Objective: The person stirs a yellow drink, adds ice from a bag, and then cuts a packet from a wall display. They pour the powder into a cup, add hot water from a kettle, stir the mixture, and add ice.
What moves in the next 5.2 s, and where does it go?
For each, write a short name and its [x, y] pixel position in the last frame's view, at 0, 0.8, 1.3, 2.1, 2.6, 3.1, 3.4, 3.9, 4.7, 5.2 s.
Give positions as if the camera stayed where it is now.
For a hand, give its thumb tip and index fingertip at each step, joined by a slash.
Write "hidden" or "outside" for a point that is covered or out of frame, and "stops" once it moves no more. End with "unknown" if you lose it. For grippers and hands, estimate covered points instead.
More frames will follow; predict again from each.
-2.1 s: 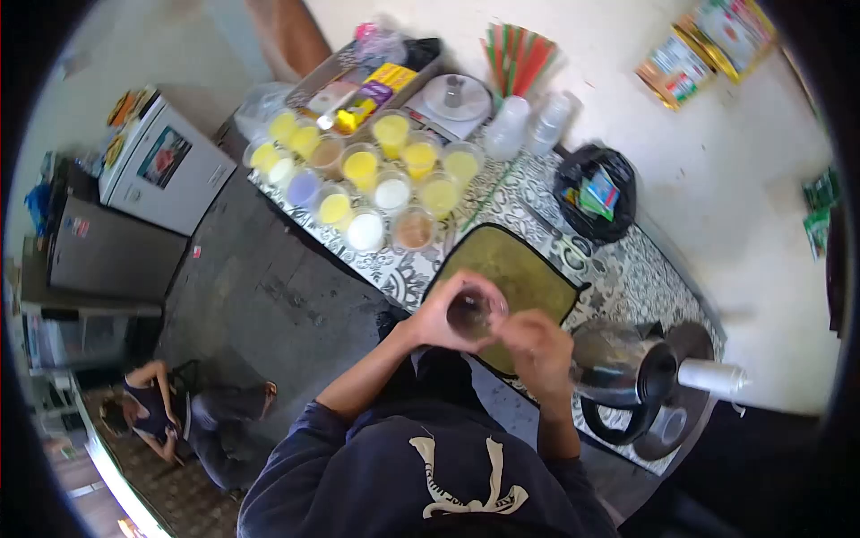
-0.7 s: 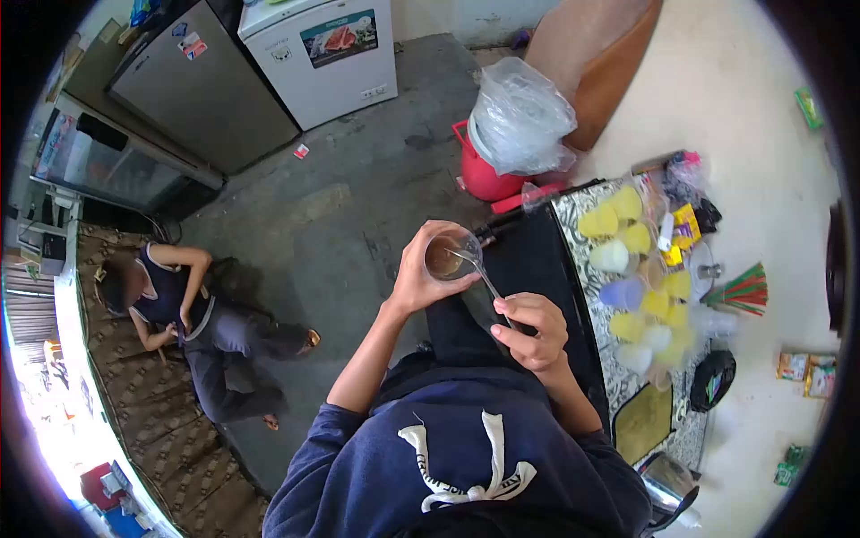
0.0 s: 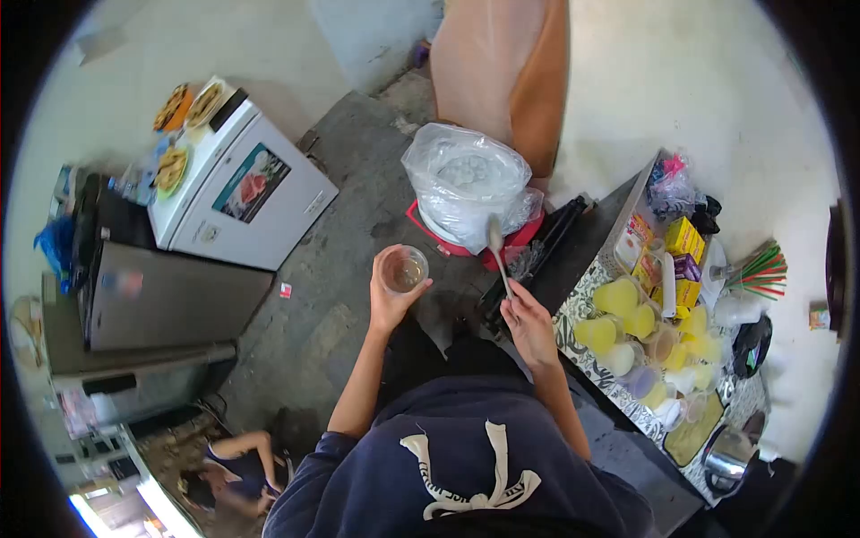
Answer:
clear plastic cup with brown drink: [403, 270] [399, 146] [410, 139] [429, 146] [437, 144] [419, 131] [417, 134] [418, 136] [437, 151] [431, 138]
metal spoon: [500, 258] [473, 174] [463, 186] [468, 148] [456, 134] [469, 177] [464, 189] [462, 187] [465, 142] [475, 144]
left hand: [429, 282]/[399, 247] [413, 154]/[403, 132] [422, 151]/[410, 126] [435, 158]/[433, 136] [446, 155]/[441, 132] [429, 140]/[422, 120] [428, 143]/[421, 123] [428, 146]/[423, 126] [444, 162]/[442, 140] [439, 148]/[434, 127]
right hand: [519, 299]/[514, 281] [483, 181]/[485, 179] [472, 188]/[470, 190] [483, 154]/[480, 155] [470, 149]/[469, 143] [482, 183]/[480, 182] [473, 191]/[469, 193] [473, 189]/[469, 190] [485, 146]/[482, 145] [492, 154]/[491, 153]

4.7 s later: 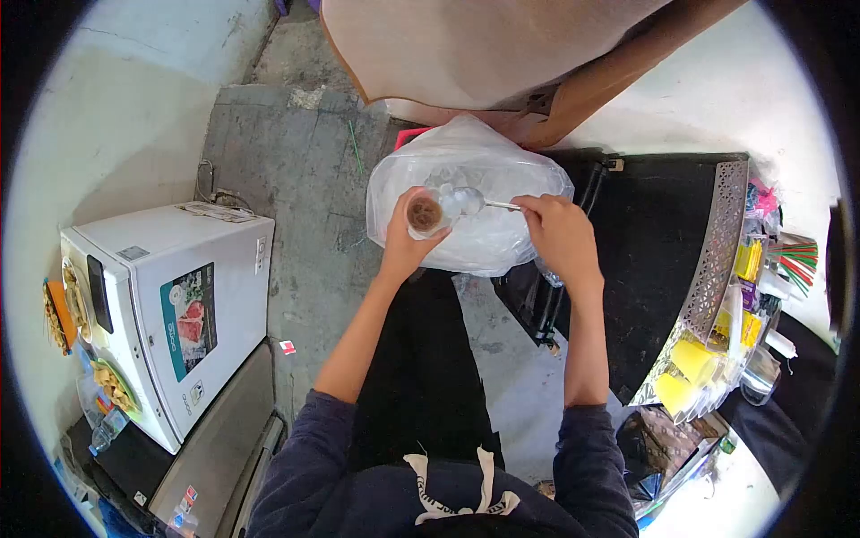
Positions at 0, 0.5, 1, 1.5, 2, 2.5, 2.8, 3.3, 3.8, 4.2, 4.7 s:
clear plastic cup with brown drink: [427, 214] [411, 204] [398, 199] [399, 202] [400, 206] [416, 206] [427, 207] [394, 197] [399, 198] [391, 197] [414, 203]
metal spoon: [486, 203] [491, 183] [468, 202] [456, 209] [456, 214] [494, 193] [464, 194] [462, 208] [449, 216] [459, 205] [468, 185]
left hand: [448, 230]/[426, 189] [435, 218]/[407, 179] [427, 213]/[394, 174] unknown
right hand: [529, 211]/[520, 204] [531, 202]/[525, 195] [481, 207]/[478, 205] [476, 210]/[474, 212] [471, 217]/[464, 218] [533, 205]/[527, 202] [498, 214]/[491, 202] [486, 218]/[486, 216] [466, 220]/[459, 216] [477, 208]/[472, 206] [514, 206]/[503, 199]

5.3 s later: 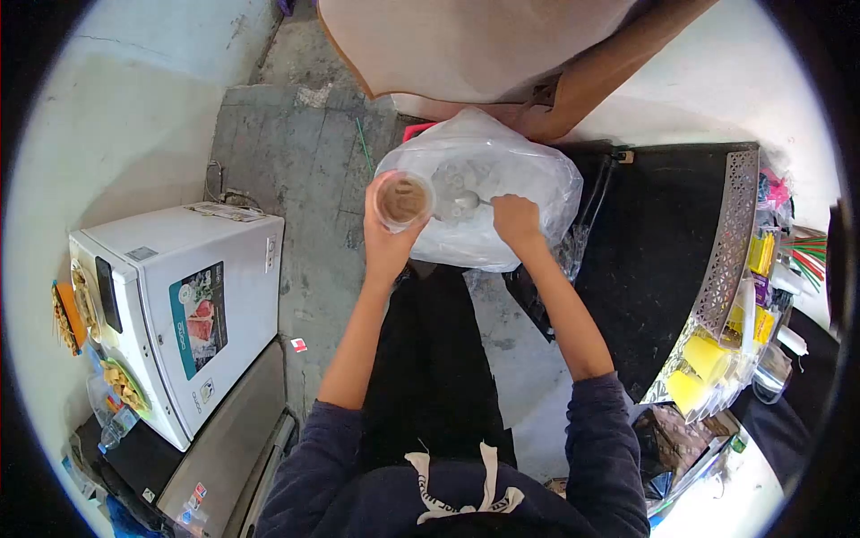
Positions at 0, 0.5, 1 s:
metal spoon: [474, 200] [464, 205] [455, 210]
right hand: [498, 207]/[499, 209] [482, 211]/[480, 210] [476, 216]/[470, 212]

